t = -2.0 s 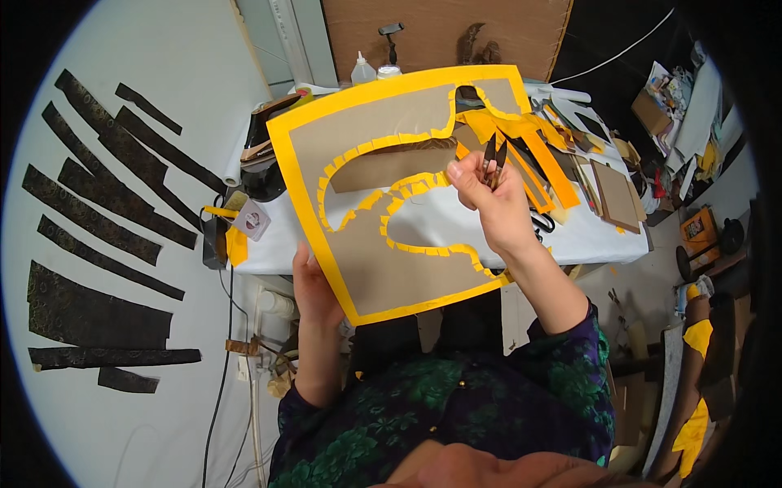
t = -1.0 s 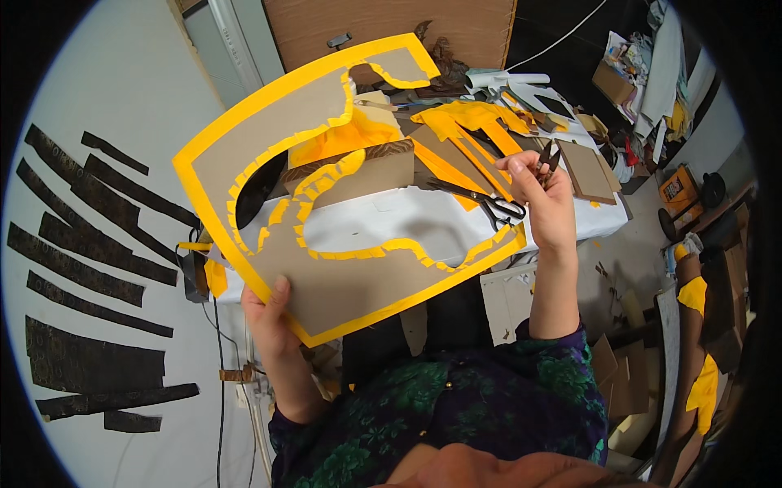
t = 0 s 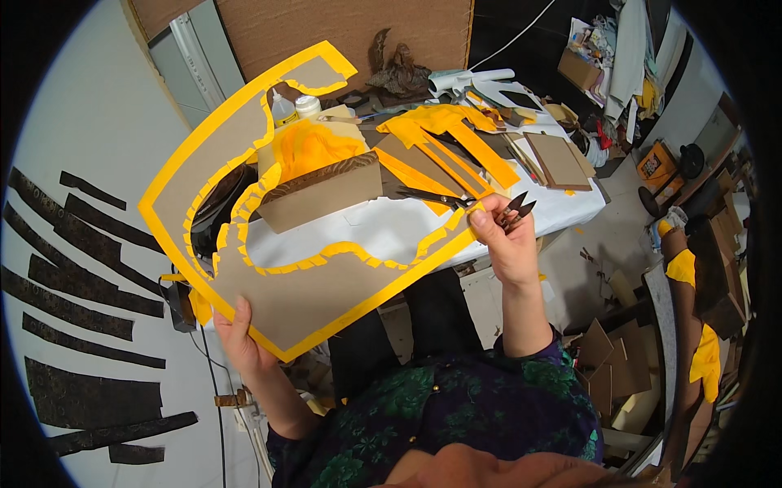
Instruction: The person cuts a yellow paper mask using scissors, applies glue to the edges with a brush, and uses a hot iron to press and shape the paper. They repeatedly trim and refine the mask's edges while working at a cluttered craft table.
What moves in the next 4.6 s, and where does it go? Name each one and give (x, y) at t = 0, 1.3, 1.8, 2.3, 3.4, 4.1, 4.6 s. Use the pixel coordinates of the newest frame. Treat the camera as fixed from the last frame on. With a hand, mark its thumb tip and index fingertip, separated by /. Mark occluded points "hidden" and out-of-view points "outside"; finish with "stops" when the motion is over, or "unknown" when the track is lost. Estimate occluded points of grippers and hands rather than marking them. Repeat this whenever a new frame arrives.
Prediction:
yellow-edged cardboard cutout: (235, 259) (112, 439) (112, 397) (112, 353) (128, 337) (121, 291) (155, 236)
small thread snips: (513, 212) (354, 234) stops
wooden glue brush: (341, 120) (341, 120) (341, 120) (328, 85) (322, 85) (324, 77) (362, 222)
left hand: (239, 300)/(226, 274) (208, 415)/(183, 410) (209, 368)/(195, 361) (223, 336)/(207, 330) (236, 325)/(217, 322) (232, 293)/(209, 285) (273, 273)/(254, 258)
right hand: (475, 215)/(472, 218) (182, 276)/(182, 273) (350, 91)/(357, 91) (341, 87)/(344, 88) (324, 85)/(325, 84) (345, 71)/(346, 71) (385, 221)/(391, 204)

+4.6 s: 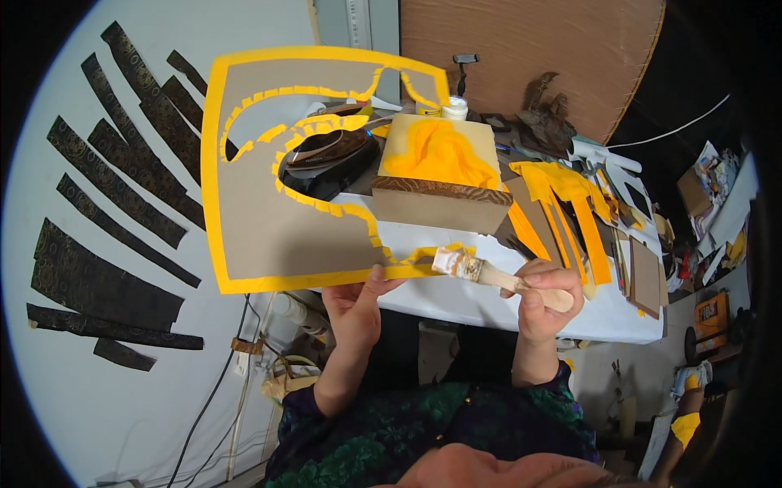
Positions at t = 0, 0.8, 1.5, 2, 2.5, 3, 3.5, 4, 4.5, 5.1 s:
yellow-edged cardboard cutout: (263, 171) (242, 175) (242, 175) (239, 176) (232, 182) (238, 181) (236, 181) (233, 181) stops
wooden glue brush: (499, 278) (496, 316) (493, 317) (492, 320) (520, 318) (530, 305) (528, 307) (506, 311) (507, 314) (525, 315)
left hand: (376, 272)/(364, 248) (399, 304)/(383, 279) (395, 303)/(383, 276) (394, 307)/(382, 278) (384, 298)/(373, 275) (364, 294)/(348, 265) (364, 292)/(343, 260) (367, 295)/(350, 265) (368, 297)/(349, 265) (377, 298)/(355, 268)
right hand: (523, 291)/(533, 277) (502, 336)/(519, 329) (499, 342)/(516, 331) (500, 344)/(515, 333) (530, 342)/(545, 333) (539, 332)/(552, 322) (536, 332)/(549, 323) (514, 330)/(527, 327) (513, 335)/(527, 332) (526, 342)/(551, 338)

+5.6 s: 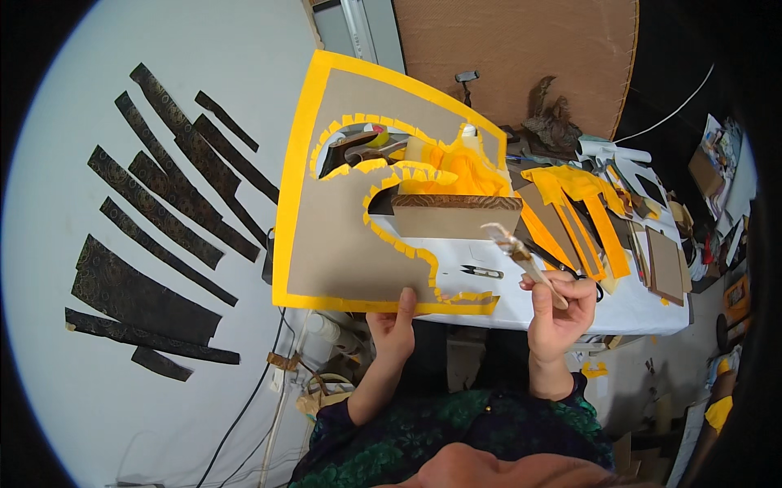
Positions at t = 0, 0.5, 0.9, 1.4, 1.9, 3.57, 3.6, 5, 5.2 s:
yellow-edged cardboard cutout: (346, 201) (353, 232) (365, 246) (372, 250) (372, 250) (375, 259) (375, 259) (225, 276) (234, 276)
wooden glue brush: (530, 266) (542, 238) (476, 252) (475, 256) (475, 260) (420, 281) (420, 281) (513, 150) (505, 153)
left hand: (406, 293)/(404, 281) (405, 306)/(402, 295) (411, 314)/(401, 299) (414, 319)/(408, 305) (414, 320)/(410, 307) (420, 318)/(411, 302) (420, 318)/(411, 302) (305, 317)/(299, 314) (314, 311)/(307, 305)
right hand: (537, 290)/(558, 284) (547, 267)/(543, 253) (491, 275)/(504, 264) (490, 280)/(503, 270) (488, 282)/(502, 273) (439, 303)/(450, 287) (440, 302)/(451, 288) (519, 151)/(517, 151) (509, 151)/(509, 152)

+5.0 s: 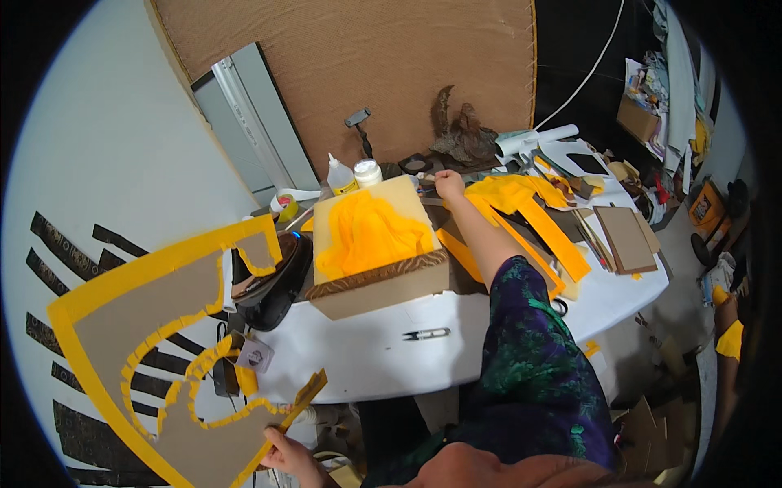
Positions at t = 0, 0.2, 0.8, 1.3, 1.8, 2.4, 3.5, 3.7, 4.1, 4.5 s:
yellow-edged cardboard cutout: (178, 412) (185, 412) (214, 387) (268, 415) (215, 467) outside outside outside (147, 486) (159, 463)
yellow-handled mini iron: (209, 384) (209, 384) (209, 384) (209, 384) (209, 384) (230, 347) (209, 322) (205, 348) (272, 394) (316, 411)
left hand: (266, 432)/(260, 428) (270, 425)/(263, 419) (304, 420)/(290, 411) (349, 481)/(306, 455) outside outside outside outside outside (267, 464)/(253, 451)
right hand: (438, 177)/(436, 178) (427, 179)/(427, 180) (370, 317)/(360, 312) (327, 435)/(322, 425) (289, 409)/(276, 403) (215, 343)/(230, 346) (235, 311)/(229, 309) (247, 357)/(232, 344) (261, 406)/(273, 401) (301, 424)/(317, 422)

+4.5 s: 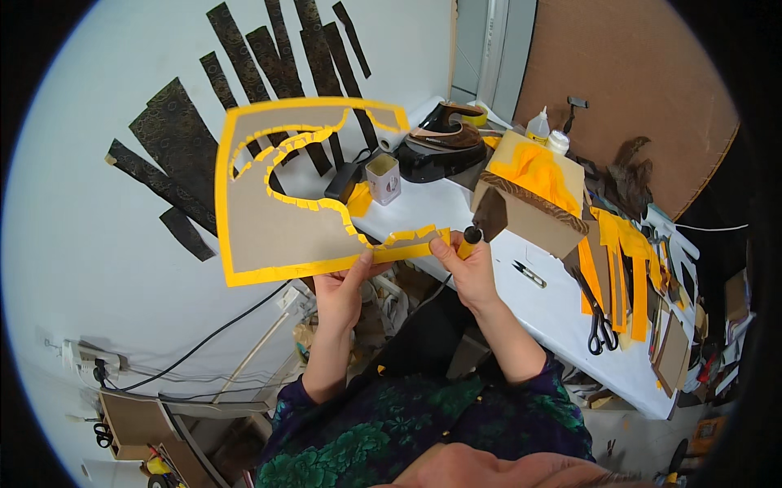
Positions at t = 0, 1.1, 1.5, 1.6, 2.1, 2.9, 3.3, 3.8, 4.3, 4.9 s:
yellow-edged cardboard cutout: (254, 185) (335, 146) (344, 148) (345, 148) (331, 145) (265, 160) (230, 157) (225, 153) (207, 160) (211, 160)
yellow-handled mini iron: (474, 234) (454, 258) (457, 257) (458, 258) (471, 264) (470, 253) (466, 266) (462, 265) (468, 274) (467, 268)
left hand: (367, 255)/(362, 238) (372, 274)/(377, 246) (374, 275)/(377, 248) (373, 277)/(376, 250) (374, 272)/(373, 249) (377, 276)/(369, 256) (367, 269)/(355, 247) stops
right hand: (432, 244)/(442, 253) (468, 251)/(471, 258) (473, 251)/(475, 253) (476, 254)/(479, 252) (496, 262)/(506, 245) (493, 263)/(499, 253) (487, 283)/(497, 263) (482, 284)/(493, 261) (488, 292)/(498, 269) (488, 288)/(500, 263)

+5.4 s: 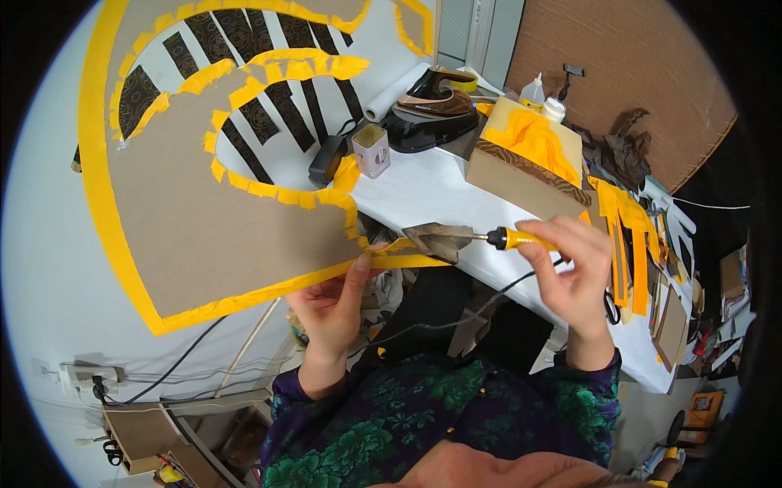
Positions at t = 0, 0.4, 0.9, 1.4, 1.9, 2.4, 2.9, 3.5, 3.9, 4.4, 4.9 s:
yellow-edged cardboard cutout: (181, 140) (256, 93) (328, 93) (353, 94) (313, 95) (295, 83) (306, 84) (271, 91) (246, 102) (299, 157) (345, 201)
yellow-handled mini iron: (496, 238) (493, 214) (490, 226) (486, 236) (501, 273) (503, 240) (498, 256) (489, 279) (530, 247) (546, 230) (551, 221)
left hand: (362, 260)/(350, 238) (383, 264)/(372, 234) (389, 263)/(375, 229) (387, 260)/(380, 228) (379, 263)/(366, 234) (384, 263)/(370, 233) (384, 262)/(375, 236) (373, 259)/(357, 230) (373, 248)/(367, 227) (280, 282)/(275, 224) (329, 235)/(322, 207)
right hand: (521, 243)/(529, 227) (507, 193)/(540, 213) (501, 209)/(517, 221) (510, 234)/(518, 220) (523, 283)/(531, 254) (519, 230)/(516, 234) (522, 260)/(527, 243) (508, 292)/(519, 266) (540, 256)/(541, 240) (502, 246)/(511, 245) (541, 231)/(545, 220)

